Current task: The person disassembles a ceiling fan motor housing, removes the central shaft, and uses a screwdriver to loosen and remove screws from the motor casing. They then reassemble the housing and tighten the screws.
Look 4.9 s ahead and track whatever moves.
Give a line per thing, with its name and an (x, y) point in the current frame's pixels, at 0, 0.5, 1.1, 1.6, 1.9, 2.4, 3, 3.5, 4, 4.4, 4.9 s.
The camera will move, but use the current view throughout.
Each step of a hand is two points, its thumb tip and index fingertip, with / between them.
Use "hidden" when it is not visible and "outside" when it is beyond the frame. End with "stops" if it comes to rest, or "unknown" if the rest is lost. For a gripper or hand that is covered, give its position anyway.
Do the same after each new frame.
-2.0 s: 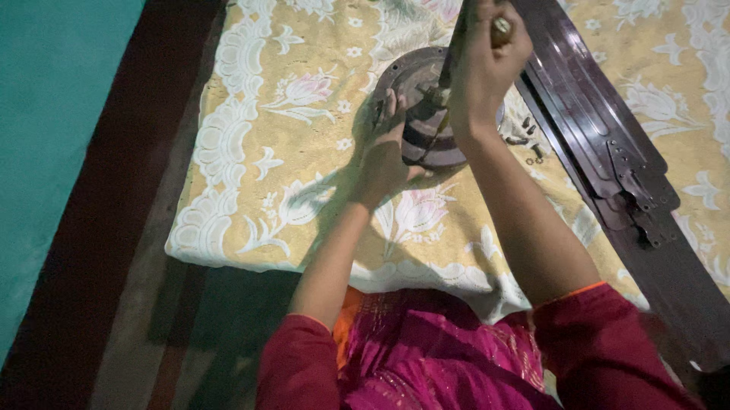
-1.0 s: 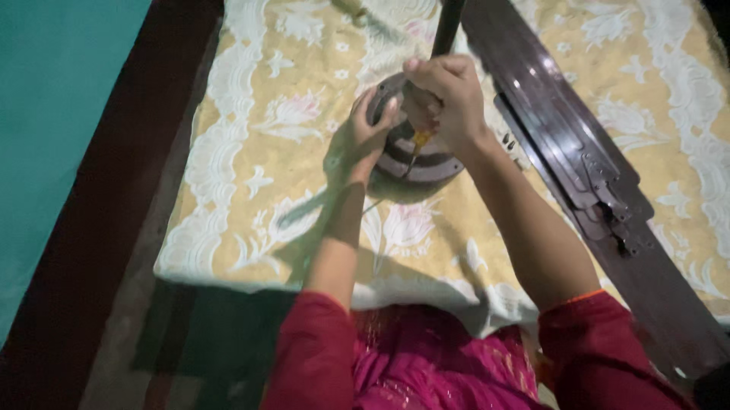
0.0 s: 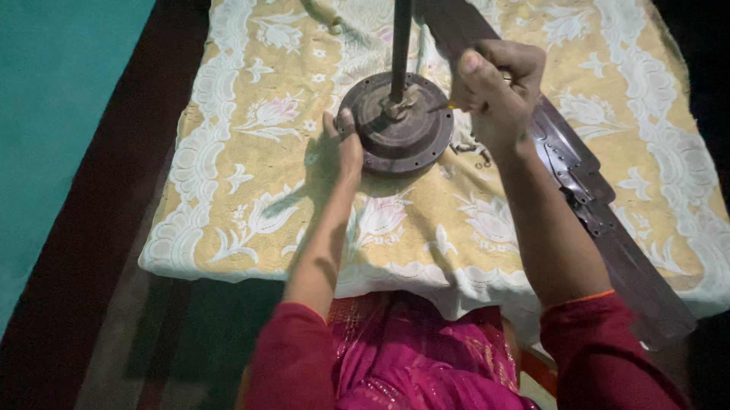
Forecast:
yellow-handled screwdriver: (455, 105) (501, 111) (518, 124) (535, 109) (513, 115) (496, 153) (487, 131) (408, 136) (432, 133) (489, 127) (483, 145)
small dark screw: (485, 156) (485, 156) (485, 156) (485, 156) (485, 156) (485, 156) (479, 148) (454, 145) (422, 141) (454, 139) (442, 127)
left hand: (345, 112)/(326, 113) (341, 122)/(330, 119) (341, 85)/(335, 74) (424, 100)/(388, 90) (417, 106)/(402, 87) (412, 112)/(401, 91) (391, 90)/(389, 73) (343, 93)/(360, 73) (421, 155)/(422, 138) (451, 152)/(451, 138) (435, 141)/(438, 126)
right hand: (475, 62)/(483, 99) (546, 35)/(547, 65) (569, 52)/(573, 79) (619, 66)/(606, 85) (561, 105)/(572, 102) (514, 170)/(511, 152) (480, 151)/(489, 146) (409, 157)/(406, 146) (429, 154)/(428, 144) (485, 150)/(484, 144) (486, 161)/(496, 161)

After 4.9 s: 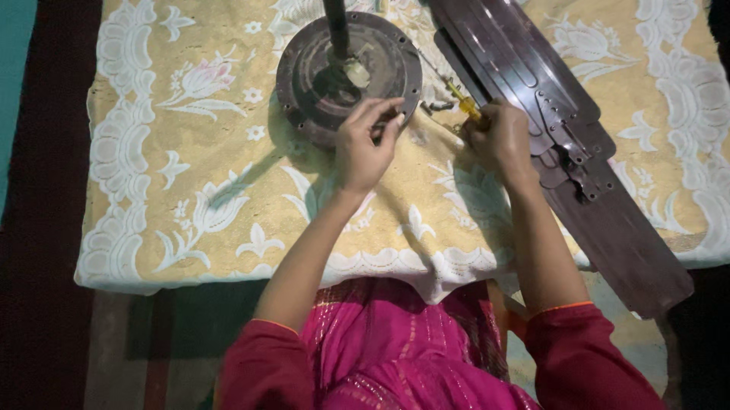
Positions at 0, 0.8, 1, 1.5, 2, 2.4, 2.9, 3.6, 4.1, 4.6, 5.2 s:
yellow-handled screwdriver: (465, 104) (357, 112) (360, 108) (388, 107) (390, 107) (403, 100) (409, 102) (403, 106) (385, 99) (393, 71) (369, 77)
small dark screw: (401, 112) (337, 124) (334, 125) (349, 133) (351, 134) (355, 137) (359, 134) (354, 136) hidden hidden hidden
small metal washer: (460, 130) (411, 131) (397, 132) (359, 133) (359, 134) hidden hidden hidden hidden hidden hidden
left hand: (400, 117)/(402, 97) (337, 130)/(334, 120) (338, 128)/(335, 118) (348, 137)/(348, 129) (352, 138)/(348, 129) (360, 140)/(359, 126) (358, 140)/(356, 128) (352, 140)/(354, 127) (353, 143)/(345, 114) (365, 95)/(370, 67) (368, 112)/(367, 99)
right hand: (470, 125)/(482, 123) (366, 137)/(374, 127) (370, 135)/(378, 123) (393, 138)/(389, 128) (392, 138)/(389, 130) (399, 131)/(395, 124) (401, 134)/(397, 126) (397, 138)/(394, 132) (388, 124)/(388, 100) (430, 66)/(446, 47) (398, 45)/(396, 34)

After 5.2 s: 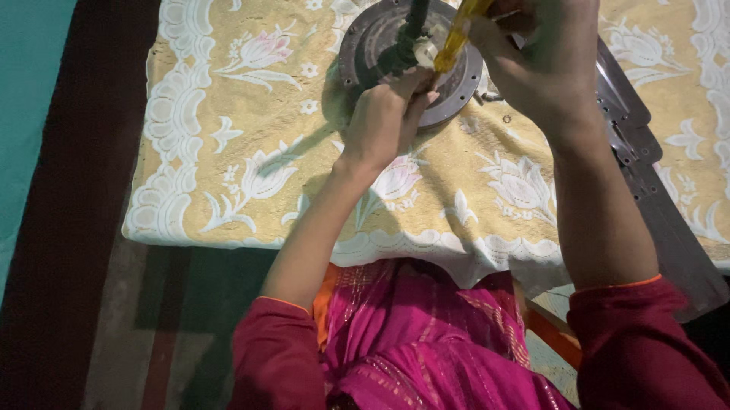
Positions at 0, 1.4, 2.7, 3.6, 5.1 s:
yellow-handled screwdriver: (448, 52) (441, 56) (439, 57) (428, 57) (422, 70)
right hand: (483, 23)/(485, 11) (454, 22)/(465, 7) (442, 31)/outside (416, 52)/(427, 16) (420, 57)/outside

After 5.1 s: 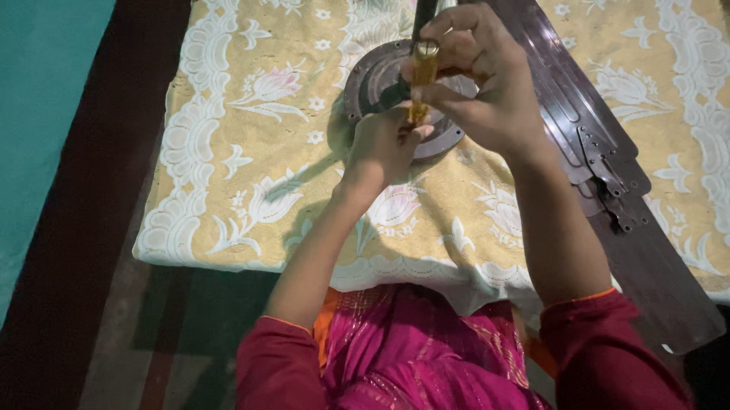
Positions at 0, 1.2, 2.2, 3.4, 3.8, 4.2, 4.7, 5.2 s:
yellow-handled screwdriver: (420, 100) (423, 106) (430, 90) (428, 93) (429, 100) (425, 93) (435, 105) (426, 107)
left hand: (433, 128)/(423, 109) (431, 129)/(431, 110) (441, 111)/(434, 88) (418, 106)/(426, 88) (425, 115)/(433, 96) (431, 111)/(428, 102) (442, 116)/(450, 98) (412, 177)/(416, 97)
right hand: (418, 90)/(432, 37) (432, 90)/(422, 42) (429, 67)/(445, 34) (425, 70)/(403, 49) (428, 70)/(412, 47) (403, 25)/(420, 62) outside/(458, 50) (412, 9)/(440, 61)

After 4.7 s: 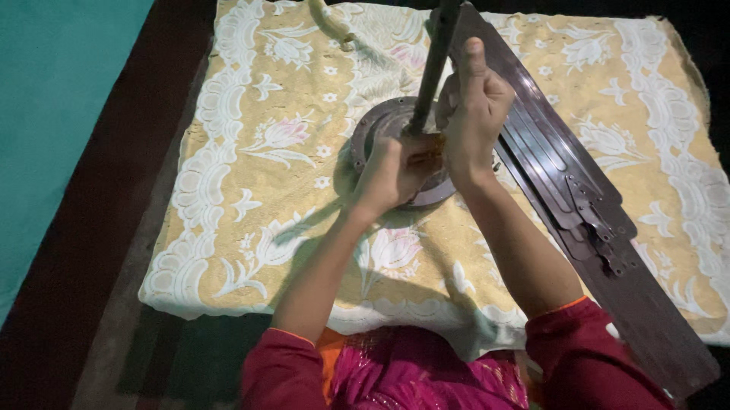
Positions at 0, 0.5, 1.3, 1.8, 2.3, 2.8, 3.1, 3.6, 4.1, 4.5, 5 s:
yellow-handled screwdriver: (435, 153) (427, 154) (428, 149) (442, 150) (437, 152) (433, 153) (421, 154) (422, 158) (423, 153) (415, 156) (414, 162)
left hand: (440, 161)/(446, 145) (411, 216)/(414, 144) (405, 207)/(412, 152) (410, 201)/(420, 169) (418, 181)/(422, 164) (429, 179)/(428, 166) (427, 170)/(422, 168) (435, 176)/(431, 155) (430, 180)/(422, 160) (419, 178)/(414, 169) (403, 211)/(375, 127)
right hand: (472, 54)/(454, 108) (415, 74)/(439, 116) (446, 87)/(437, 97) (466, 86)/(467, 89) (463, 87)/(461, 90) (455, 88)/(456, 92) (423, 97)/(416, 105) (415, 73)/(437, 120) (466, 58)/(449, 105) (408, 89)/(421, 123) (401, 103)/(420, 132)

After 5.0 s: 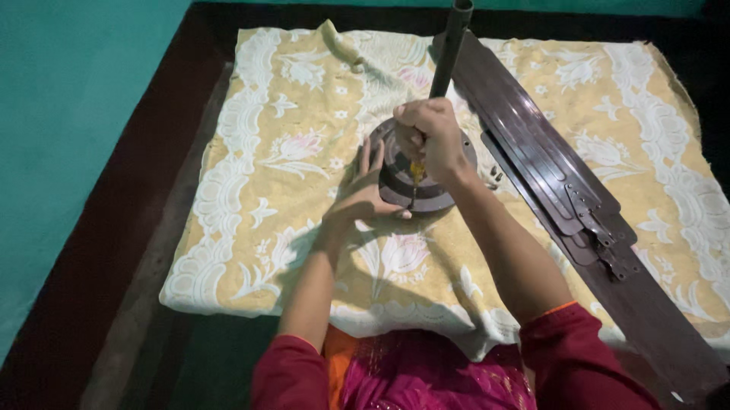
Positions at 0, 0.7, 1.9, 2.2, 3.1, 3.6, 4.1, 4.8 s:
round fan motor housing with rod: (420, 166) (415, 155) (407, 153) stops
yellow-handled screwdriver: (417, 169) (416, 165) (421, 158) (424, 159) (438, 149) (423, 156) stops
left hand: (407, 218)/(379, 138) (421, 209)/(370, 141) (415, 210)/(367, 141) (416, 212)/(368, 142) (423, 211)/(370, 143) (431, 190)/(394, 136) (431, 166)/(423, 160) (406, 202)/(414, 167)
right hand: (404, 113)/(423, 140) (412, 105)/(421, 137) (423, 101)/(442, 129) (425, 107)/(444, 134) (450, 83)/(453, 112) (420, 100)/(440, 124) (417, 99)/(426, 124) (418, 105)/(440, 121)

